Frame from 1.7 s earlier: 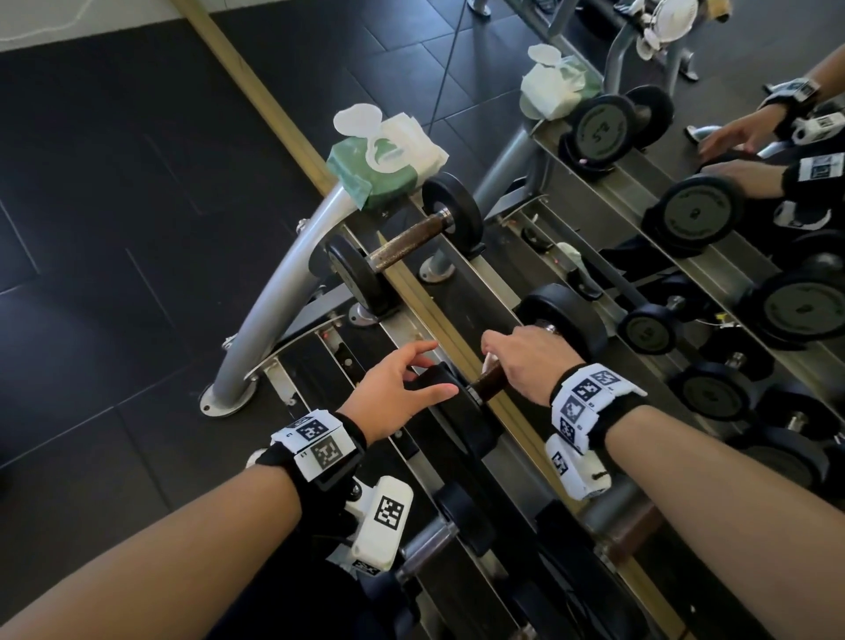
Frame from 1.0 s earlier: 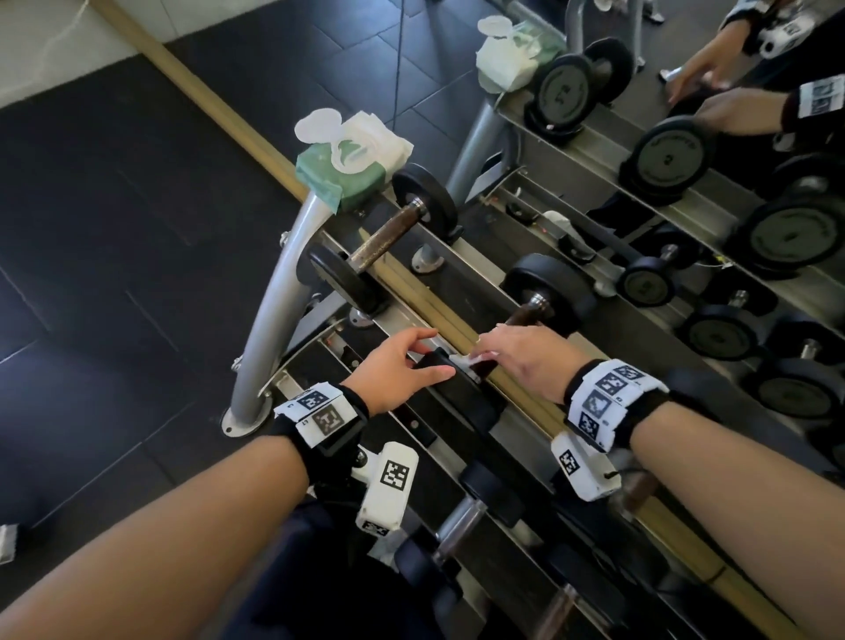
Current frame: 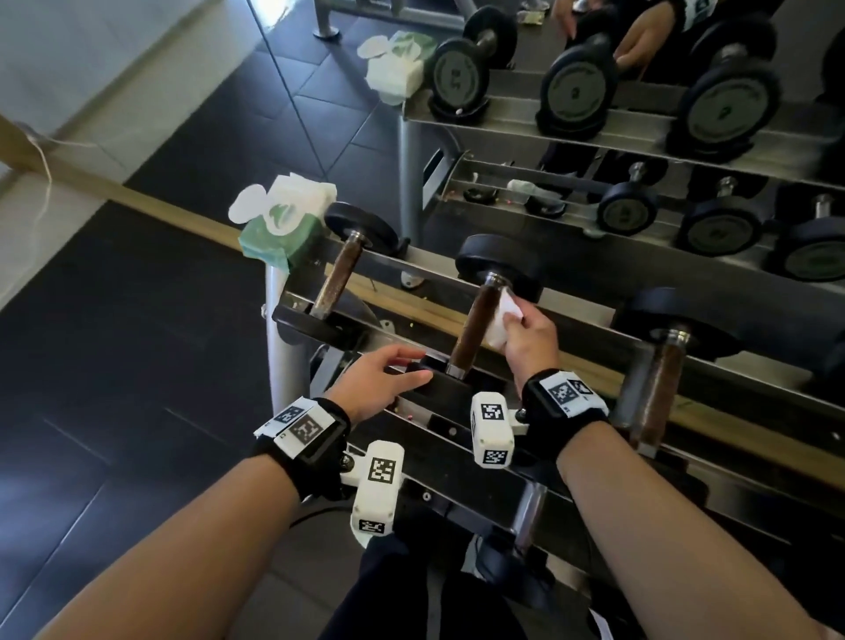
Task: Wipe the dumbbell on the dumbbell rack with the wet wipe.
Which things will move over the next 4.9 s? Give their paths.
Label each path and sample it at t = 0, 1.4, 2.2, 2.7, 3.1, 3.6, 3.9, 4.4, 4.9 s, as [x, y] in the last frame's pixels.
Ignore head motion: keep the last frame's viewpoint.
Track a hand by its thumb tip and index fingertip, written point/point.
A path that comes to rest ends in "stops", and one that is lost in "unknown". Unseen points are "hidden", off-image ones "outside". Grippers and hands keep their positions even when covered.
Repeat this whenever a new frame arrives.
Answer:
white wet wipe: [502, 321] [495, 353] [489, 360] [481, 334] [515, 344] [482, 330] [497, 326] [481, 330] [571, 376]
left hand: [428, 373]/[425, 352] [426, 379]/[431, 359] [425, 376]/[430, 358] [426, 374]/[429, 356] [427, 378]/[430, 361] [426, 376]/[429, 361] [426, 376]/[428, 361] [428, 376]/[430, 362] [458, 364]/[451, 332]
right hand: [506, 313]/[500, 295] [504, 356]/[494, 341] [492, 360]/[476, 344] [482, 357]/[466, 338] [535, 346]/[515, 326] [481, 363]/[463, 338] [500, 335]/[487, 313] [475, 342]/[461, 329] [584, 376]/[551, 364]

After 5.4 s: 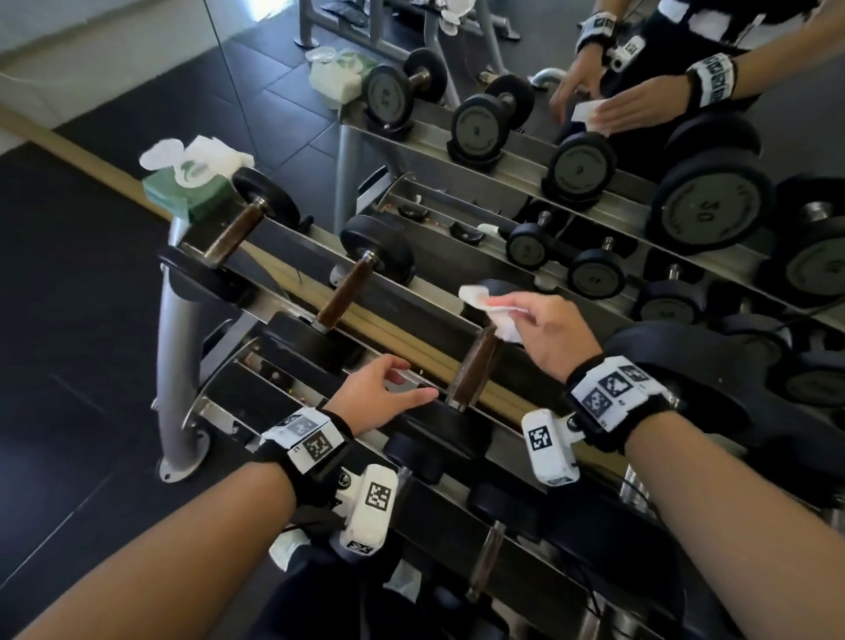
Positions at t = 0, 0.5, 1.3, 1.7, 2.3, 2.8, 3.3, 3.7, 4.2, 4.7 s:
white wet wipe: [494, 313] [454, 364] [472, 346] [476, 338] [466, 369] [457, 381] [457, 385] [449, 379] [467, 360] [451, 369]
left hand: [434, 391]/[410, 363] [438, 406]/[418, 382] [438, 403]/[416, 379] [439, 406]/[419, 383] stops
right hand: [511, 315]/[488, 305] [481, 378]/[455, 376] [511, 366]/[464, 356] [509, 361]/[473, 353] [481, 378]/[455, 374] [472, 387]/[451, 391] [459, 391]/[446, 396] [473, 376]/[448, 372] [481, 368]/[451, 363] [456, 355]/[442, 366]

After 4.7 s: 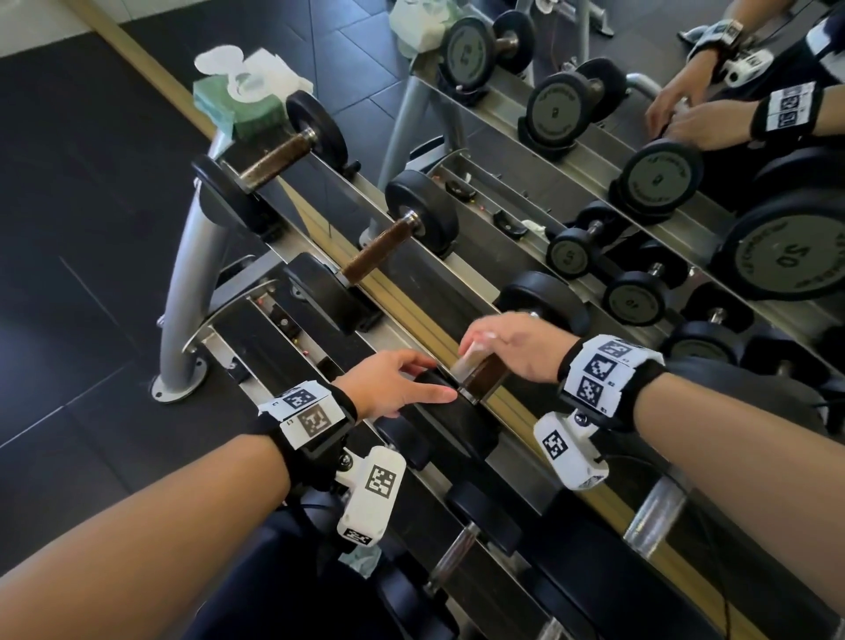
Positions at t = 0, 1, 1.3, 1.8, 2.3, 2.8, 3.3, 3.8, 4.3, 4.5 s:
white wet wipe: [473, 358] [533, 361] [535, 396] [520, 357] [499, 384] [513, 366] [519, 362] [506, 382] [520, 375] [523, 374]
left hand: [451, 393]/[440, 362] [453, 395]/[435, 358] [457, 396]/[436, 358] [455, 396]/[437, 367] [455, 395]/[441, 367] [453, 396]/[440, 372] [452, 395]/[441, 374] stops
right hand: [482, 343]/[463, 351] [548, 339]/[527, 347] [549, 382]/[551, 374] [534, 354]/[537, 334] [485, 399]/[470, 391] [494, 385]/[477, 370] [500, 382]/[486, 361] [501, 394]/[487, 377] [528, 373]/[524, 352] [526, 365]/[533, 356]

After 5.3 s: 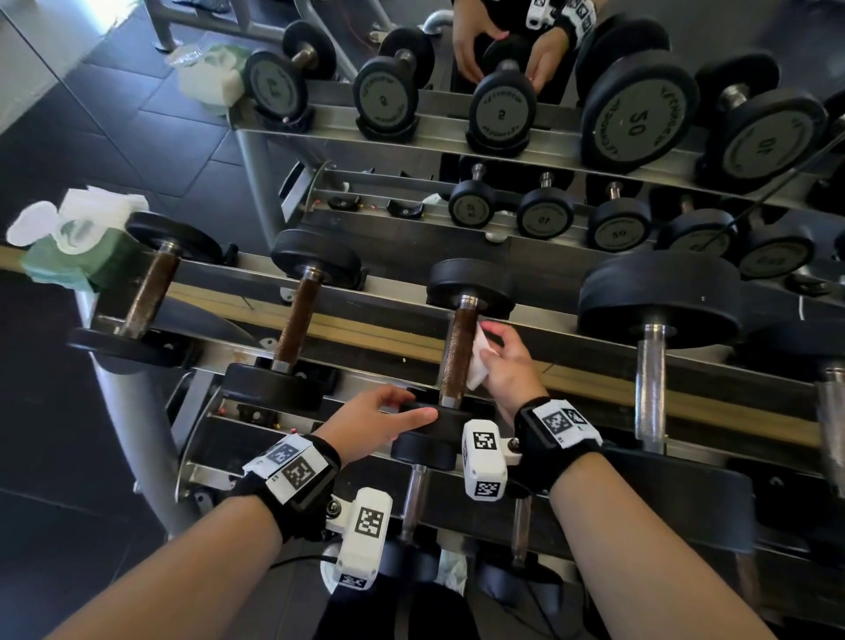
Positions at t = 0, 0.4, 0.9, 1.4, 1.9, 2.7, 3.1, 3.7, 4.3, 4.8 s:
white wet wipe: [479, 359] [485, 373] [480, 381] [476, 385] [469, 350] [465, 383] [478, 333] [491, 388] [462, 334] [439, 346]
right hand: [482, 353]/[475, 328] [499, 381]/[485, 348] [485, 390]/[467, 356] [484, 392]/[461, 366] [468, 362]/[448, 345] [475, 400]/[450, 404] [486, 344]/[467, 320] [499, 387]/[482, 376] [451, 324]/[442, 323] [460, 329]/[428, 347]

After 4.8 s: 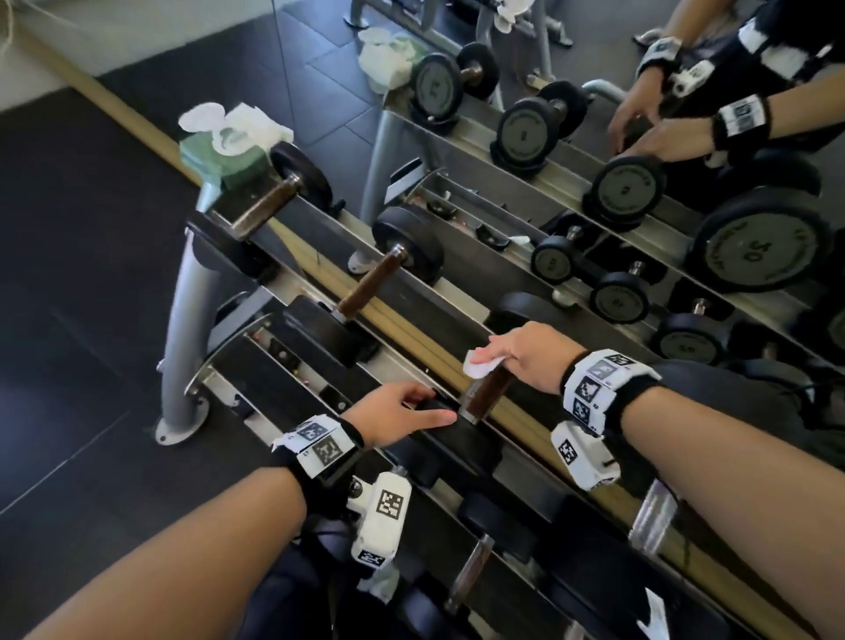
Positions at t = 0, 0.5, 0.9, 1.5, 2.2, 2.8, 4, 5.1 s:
white wet wipe: [482, 364] [480, 371] [489, 370] [486, 364] [613, 459] [660, 496] [662, 521] [672, 487]
left hand: [454, 416]/[435, 394] [452, 416]/[437, 390] [452, 414]/[437, 388] [456, 416]/[436, 387] [506, 437]/[481, 381] [682, 580]/[594, 505] [648, 551]/[600, 510] [676, 578]/[616, 528]
right hand: [508, 359]/[472, 361] [511, 386]/[479, 384] [515, 388]/[480, 372] [515, 391]/[480, 376] [618, 432]/[599, 441] [706, 507]/[664, 485] [678, 553]/[633, 542] [704, 535]/[668, 492]

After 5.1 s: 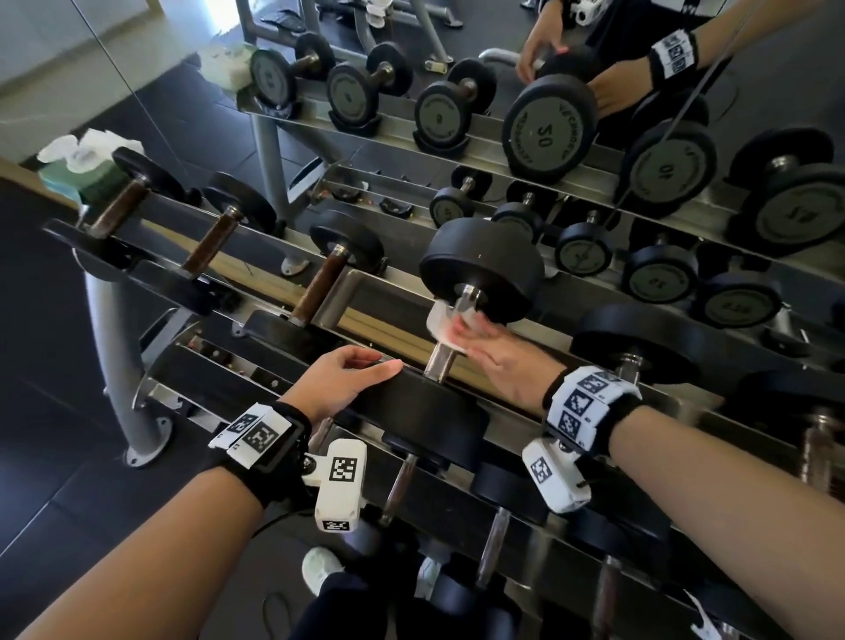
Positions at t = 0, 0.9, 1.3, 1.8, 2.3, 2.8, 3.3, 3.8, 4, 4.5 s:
white wet wipe: [444, 323] [485, 334] [477, 334] [477, 330] [477, 328] [480, 326] [479, 368] [475, 352] [470, 348] [468, 351]
right hand: [472, 352]/[448, 330] [494, 322]/[494, 316] [481, 323]/[469, 314] [474, 333]/[461, 317] [477, 329]/[464, 317] [483, 324]/[467, 314] [488, 350]/[477, 350] [480, 346]/[483, 339] [473, 347]/[468, 321] [466, 334]/[458, 317]

